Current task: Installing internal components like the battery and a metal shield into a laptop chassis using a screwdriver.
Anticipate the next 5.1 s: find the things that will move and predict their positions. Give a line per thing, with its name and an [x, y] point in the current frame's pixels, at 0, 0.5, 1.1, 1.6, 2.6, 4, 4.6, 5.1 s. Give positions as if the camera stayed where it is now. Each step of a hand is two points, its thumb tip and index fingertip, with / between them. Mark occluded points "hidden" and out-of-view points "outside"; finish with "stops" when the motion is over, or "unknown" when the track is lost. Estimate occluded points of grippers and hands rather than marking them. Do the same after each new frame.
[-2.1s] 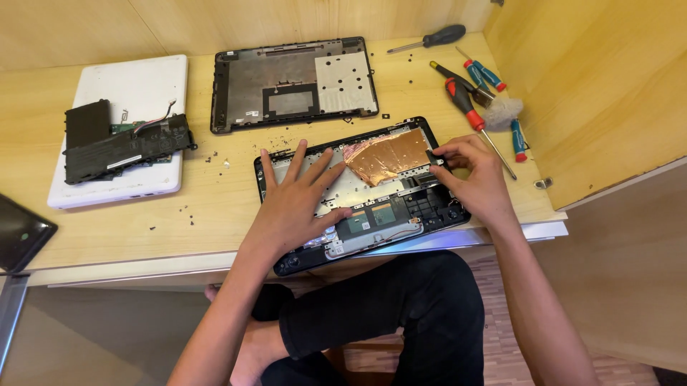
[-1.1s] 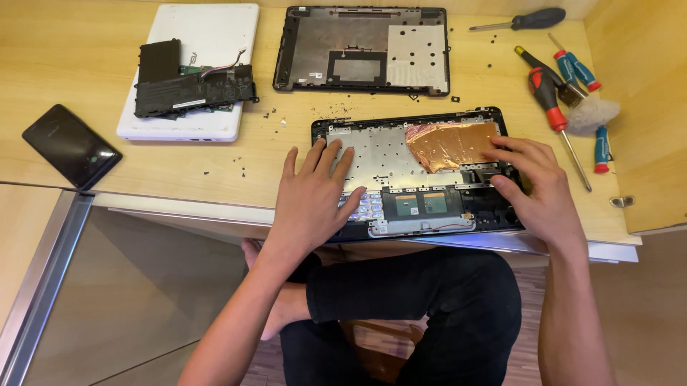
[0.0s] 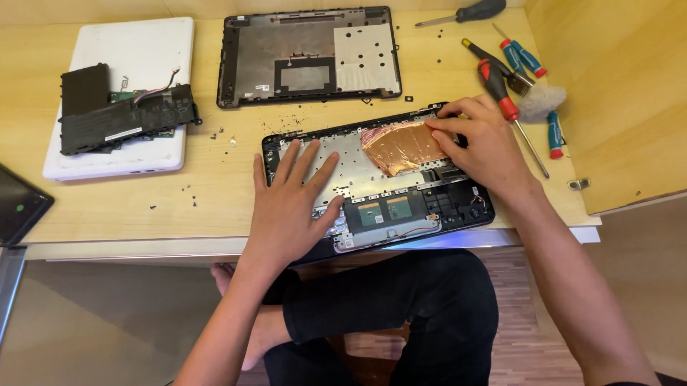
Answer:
left hand: [340, 199]/[337, 159] [365, 182]/[344, 150] [379, 170]/[386, 146] [368, 200]/[344, 160] [349, 187]/[334, 155] [386, 193]/[377, 184] [431, 183]/[419, 144] [440, 183]/[417, 145]
right hand: [435, 135]/[430, 126] [433, 127]/[435, 119] [433, 120]/[432, 107] [435, 119]/[430, 108] [427, 134]/[425, 110] [441, 95]/[434, 100] [442, 113]/[442, 110] [438, 115]/[443, 113]

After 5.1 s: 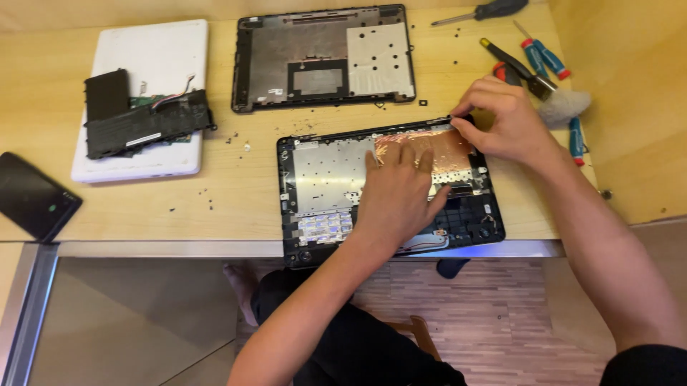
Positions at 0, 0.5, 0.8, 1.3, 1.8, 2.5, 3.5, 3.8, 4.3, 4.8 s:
left hand: [449, 191]/[428, 152] [438, 191]/[425, 152] [436, 192]/[425, 152] [434, 194]/[423, 157] [436, 194]/[425, 158] [300, 159]/[290, 123] [309, 172]/[297, 147] [309, 171]/[296, 149] [306, 170]/[296, 149] [297, 151]/[290, 138]
right hand: [450, 121]/[456, 119] [441, 142]/[439, 106] [440, 140]/[442, 116] [453, 120]/[449, 121] [454, 126]/[451, 137] [440, 133]/[446, 129] [333, 217]/[321, 183] [333, 218]/[321, 184] [324, 203]/[330, 181] [307, 146]/[297, 140]

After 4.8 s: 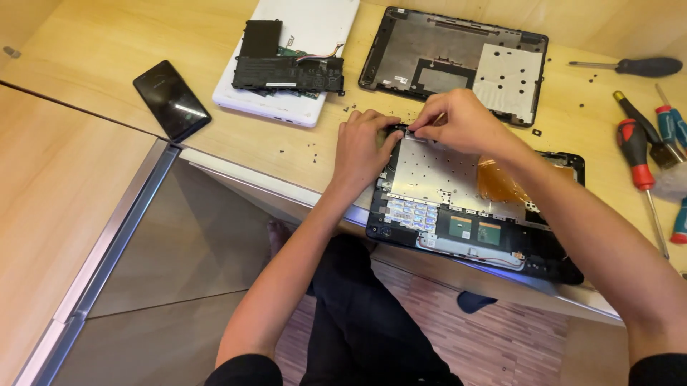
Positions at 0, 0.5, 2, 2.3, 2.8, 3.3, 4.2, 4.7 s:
large red and black screwdriver: [642, 176] [642, 176] [642, 176] [642, 176] [644, 177] [646, 127] [658, 100] [647, 99]
left hand: [402, 137]/[399, 124] [399, 136]/[403, 125] [427, 180]/[427, 148] [426, 173]/[427, 134] [424, 155]/[430, 136] [421, 157]/[429, 136] [312, 167]/[312, 161] [320, 160]/[316, 158]
right hand: [417, 135]/[410, 127] [413, 140]/[408, 135] [558, 105]/[553, 104] outside/[674, 80] [625, 149]/[641, 164] [629, 138]/[640, 135] [681, 89]/[662, 96] [644, 87]/outside

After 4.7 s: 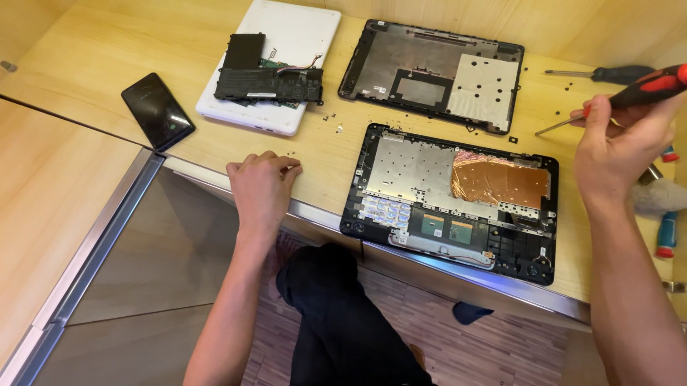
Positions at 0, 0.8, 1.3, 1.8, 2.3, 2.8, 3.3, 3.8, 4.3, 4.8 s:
large red and black screwdriver: [606, 105] [603, 105] [598, 107] [589, 110] [596, 112] [589, 115] [569, 72] [434, 78] [443, 97] [442, 91]
left hand: [299, 168]/[296, 167] [388, 127]/[386, 129] [391, 132]/[389, 128] [389, 129]/[383, 138] [381, 131]/[378, 146] [371, 140]/[375, 154] [374, 138]/[377, 147] [390, 136]/[386, 134] stops
right hand: [607, 93]/[650, 72] [590, 99]/[624, 90] [584, 99]/[621, 86] [578, 101]/[612, 92] [585, 103]/[611, 97] [577, 106]/[602, 101] [571, 62]/[600, 48] [417, 83]/[439, 70] [417, 108]/[417, 110] [424, 102]/[425, 106]

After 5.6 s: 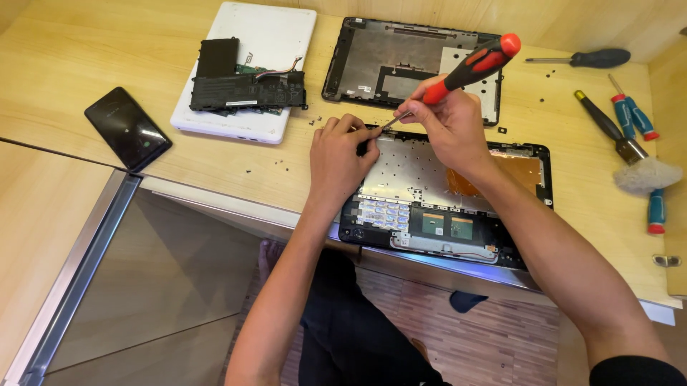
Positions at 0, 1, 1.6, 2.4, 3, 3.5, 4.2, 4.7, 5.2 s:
large red and black screwdriver: [439, 91] [399, 78] [405, 82] [406, 81] [402, 85] [402, 87] [394, 87] [419, 70] [427, 76]
left hand: [372, 143]/[380, 133] [373, 135]/[379, 128] [391, 121]/[389, 118] [385, 121]/[390, 122] [385, 124]/[392, 122] [386, 123]/[391, 120] [387, 117]/[390, 118] [280, 178]/[277, 165] [314, 167]/[310, 166]
right hand: [408, 103]/[410, 101] [385, 101]/[391, 96] [380, 105]/[395, 98] [383, 112]/[377, 109] [384, 114]/[377, 105] [377, 115]/[379, 110] [370, 114]/[392, 112] [382, 100]/[398, 110] [388, 97]/[399, 107]

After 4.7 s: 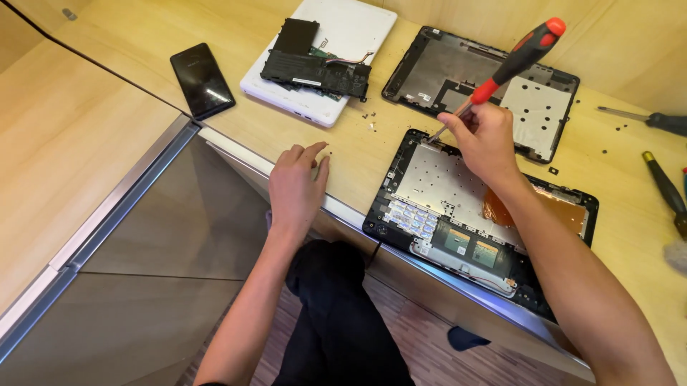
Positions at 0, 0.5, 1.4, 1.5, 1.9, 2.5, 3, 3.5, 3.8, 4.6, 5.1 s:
large red and black screwdriver: [486, 90] [493, 97] [517, 105] [517, 105] [534, 92] [501, 100] [499, 101] [496, 101] [472, 111] [480, 95] [450, 101]
left hand: [324, 160]/[324, 146] [358, 158]/[353, 156] [442, 148]/[441, 147] [441, 148]/[441, 148] [438, 157]/[444, 152] [435, 151]/[443, 143] [435, 152]/[443, 146] [435, 152]/[443, 145] [439, 144]/[446, 136] [458, 142]/[460, 127] [454, 139]/[451, 139]
right hand: [442, 111]/[454, 124] [449, 109]/[457, 121] [472, 94]/[477, 106] [470, 94]/[478, 107] [485, 91]/[486, 109] [463, 115]/[467, 131] [460, 116]/[464, 131] [456, 119]/[462, 132] [444, 127]/[458, 134] [449, 123]/[463, 127] [445, 122]/[446, 123]

